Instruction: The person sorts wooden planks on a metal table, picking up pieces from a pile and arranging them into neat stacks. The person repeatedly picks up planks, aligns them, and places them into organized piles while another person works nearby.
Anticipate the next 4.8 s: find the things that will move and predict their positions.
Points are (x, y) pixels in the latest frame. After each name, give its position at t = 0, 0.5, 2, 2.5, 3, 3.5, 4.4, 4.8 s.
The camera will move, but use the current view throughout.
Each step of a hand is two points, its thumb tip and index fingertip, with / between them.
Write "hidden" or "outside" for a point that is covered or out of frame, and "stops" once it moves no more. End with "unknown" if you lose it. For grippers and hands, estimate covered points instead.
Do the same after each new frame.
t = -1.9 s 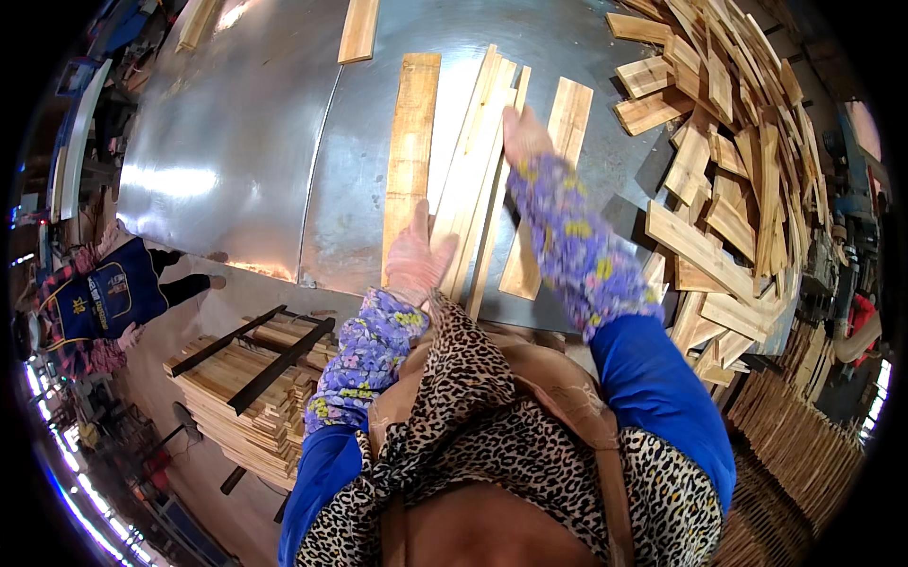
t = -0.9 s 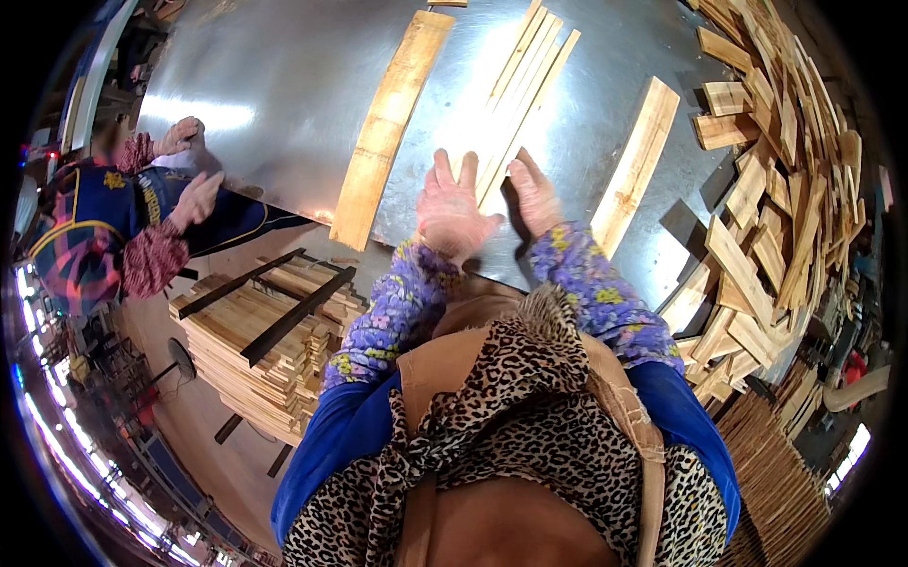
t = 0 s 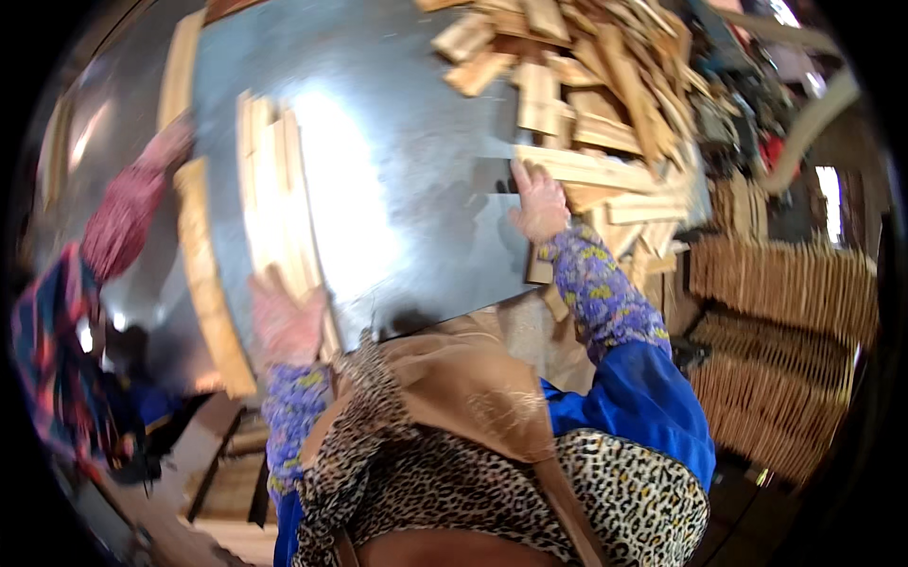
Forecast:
large stack of planks on edge: (279, 220) (224, 256) stops
light tan plank: (585, 170) (518, 190) (283, 259) (283, 259) (283, 259) (283, 259) hidden hidden
wide orange-striped plank: hidden (593, 195) (453, 152) (402, 208) (355, 229) (306, 233) (122, 296) (147, 276)
brown plank: hidden hidden (626, 99) (584, 59) (576, 86) (394, 191) (262, 236) (261, 250)
left hand: (327, 287)/(268, 268) (429, 260)/(408, 221) (435, 268)/(427, 237) (378, 271)/(383, 264) (360, 283)/(358, 279) (324, 318)/(308, 294) (170, 308)/(178, 305) (169, 370)/(178, 345)
right hand: (512, 209)/(516, 163) (446, 242)/(444, 225) (478, 63)/(469, 65) (592, 132)/(608, 105) (593, 133)/(592, 115) (401, 238)/(411, 214) (283, 302)/(288, 278) (289, 306)/(300, 282)

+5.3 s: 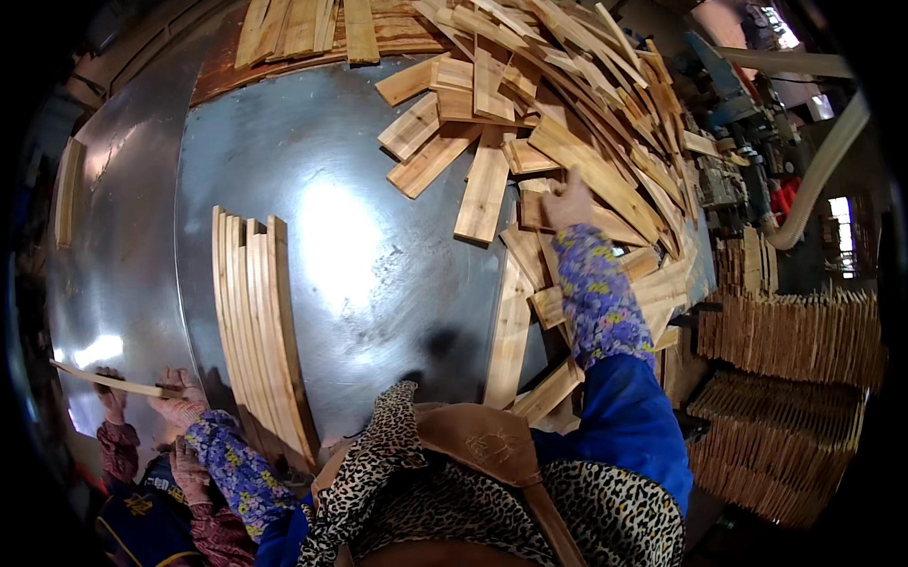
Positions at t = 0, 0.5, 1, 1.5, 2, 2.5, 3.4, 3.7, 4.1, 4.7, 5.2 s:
wide orange-striped plank: (113, 381) (111, 454) stops
wide yellowish plank: (596, 177) (545, 182) (382, 244) (256, 297) (171, 327) (181, 374) stops
pale knotty plank: (484, 191) (484, 191) (472, 195) (335, 239) (340, 250) (319, 239) (283, 355) hidden hidden hidden hidden
orange-brown plank: (589, 288) (589, 288) hidden hidden hidden hidden (576, 273) (579, 277) (479, 310) (333, 328) (343, 313)
left hand: (152, 388)/(158, 374) (488, 271)/(474, 255) (394, 274)/(390, 257) (292, 299)/(284, 279) (179, 306)/(185, 290) (361, 332)/(353, 308) (426, 393)/(414, 369) (489, 378)/(485, 350) (453, 366)/(439, 362) (322, 412)/(304, 393) (337, 416)/(308, 395)
right hand: (540, 191)/(564, 168) (529, 167)/(525, 156) (466, 101)/(464, 114) (411, 322)/(427, 318) (368, 287)/(384, 245) (333, 304)/(344, 269) (536, 312)/(547, 278) (602, 304)/(592, 257) (505, 311)/(480, 280) (571, 211)/(567, 179) (414, 214)/(413, 216)

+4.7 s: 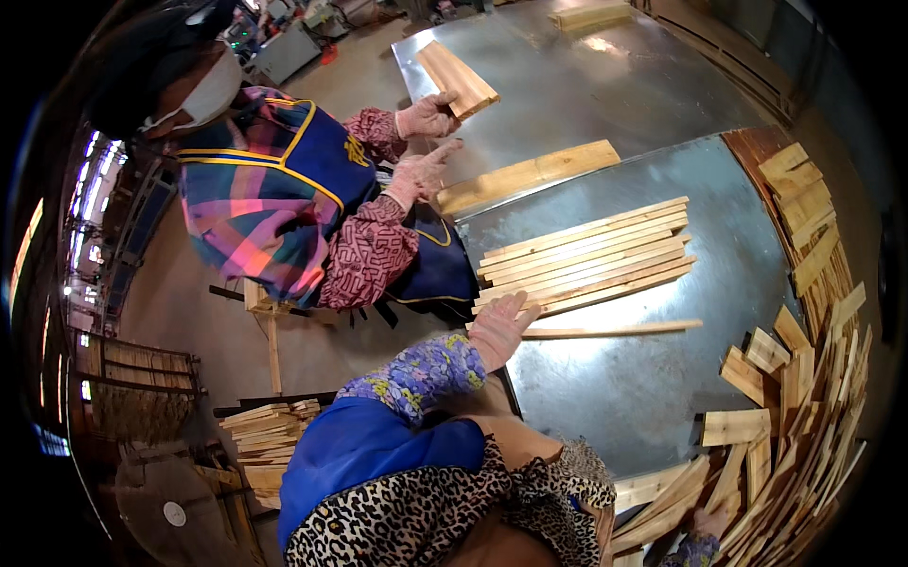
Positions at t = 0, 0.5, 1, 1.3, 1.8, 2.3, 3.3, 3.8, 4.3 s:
wide orange-striped plank: (457, 78) (457, 78) (457, 78) (498, 93) (718, 488) outside hidden hidden hidden
wide light plank: hidden (666, 412) (618, 335) (616, 336) hidden hidden hidden hidden hidden
small bundle of pale planks: hidden hidden hidden hidden hidden outside outside outside (634, 470)
left hand: (529, 326)/(547, 307) (528, 342)/(550, 313) (493, 208)/(524, 173) (530, 137)/(541, 141) (600, 414)/(603, 403) (569, 563)/outside outside outside (597, 452)/(614, 432)
right hand: (704, 522)/(731, 510) (718, 386)/(709, 384) (642, 322)/(640, 327) (625, 349)/(630, 348) (668, 527)/(734, 526) outside outside outside (617, 468)/(621, 455)

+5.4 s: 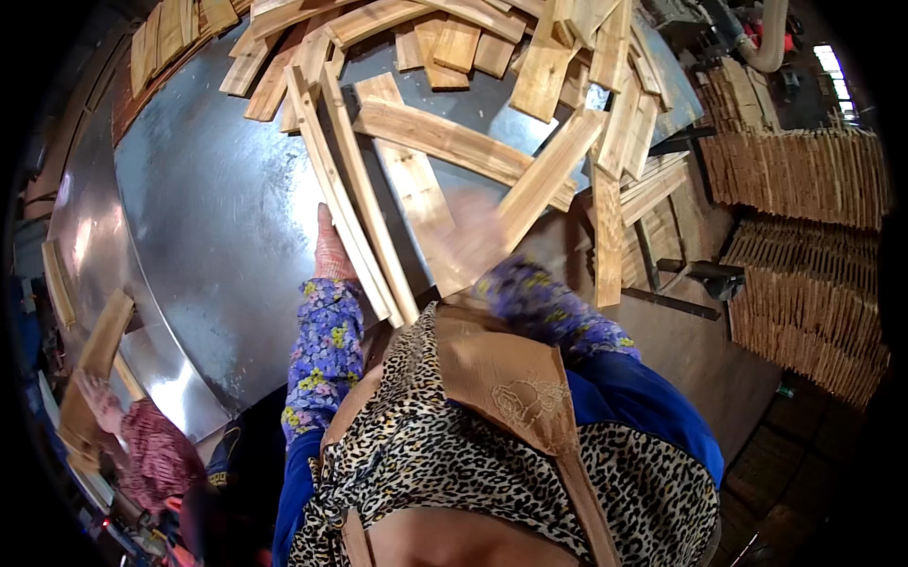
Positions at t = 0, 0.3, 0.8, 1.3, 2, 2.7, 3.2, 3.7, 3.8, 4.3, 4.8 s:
small bundle of pale planks: (352, 198) (348, 193) (351, 198) (344, 202) (346, 207) (294, 224) (251, 226) (273, 202) (257, 202) (293, 212) (260, 209)
smooth tan plank: (543, 180) (533, 196) (407, 150) (362, 203) hidden hidden hidden hidden hidden hidden hidden
speckled orange plank: (607, 231) (607, 231) (607, 231) (605, 178) (379, 156) (295, 218) (250, 224) (246, 219) (234, 230) (189, 299) (189, 295)
left hand: (322, 200)/(364, 197) (319, 203)/(364, 200) (329, 227)/(361, 228) (316, 249)/(343, 241) (342, 270)/(369, 258) (288, 245)/(303, 233) (256, 254)/(267, 241) (280, 281)/(250, 272) (288, 285)/(254, 263) (241, 333)/(221, 326) (319, 256)/(271, 241)
right hand: (426, 233)/(449, 205) (517, 192)/(554, 165) (394, 212)/(410, 184) (595, 242)/(624, 221) (383, 208)/(381, 173) (290, 219)/(305, 185) (249, 240)/(271, 202) (238, 245)/(261, 195) (234, 257)/(258, 207) (320, 211)/(345, 171) (301, 220)/(309, 201)

